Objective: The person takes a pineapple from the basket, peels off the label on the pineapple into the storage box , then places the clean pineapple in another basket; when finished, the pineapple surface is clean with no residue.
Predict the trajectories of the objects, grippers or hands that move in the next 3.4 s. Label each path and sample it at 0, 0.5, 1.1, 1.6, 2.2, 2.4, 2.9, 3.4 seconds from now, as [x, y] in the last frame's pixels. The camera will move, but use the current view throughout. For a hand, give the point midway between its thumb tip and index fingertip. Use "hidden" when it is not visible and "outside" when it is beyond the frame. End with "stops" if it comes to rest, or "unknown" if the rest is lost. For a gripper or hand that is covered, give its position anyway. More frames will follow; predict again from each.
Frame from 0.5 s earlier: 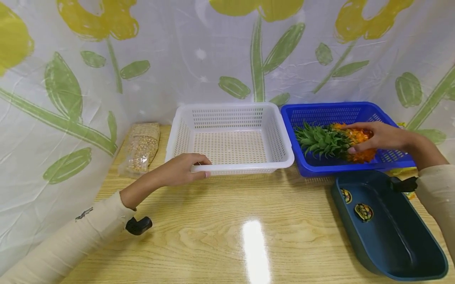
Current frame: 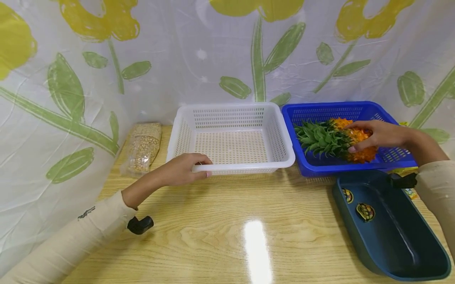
right hand: [338, 138] [339, 141] [338, 145] [337, 146] [335, 148] [334, 147] stops

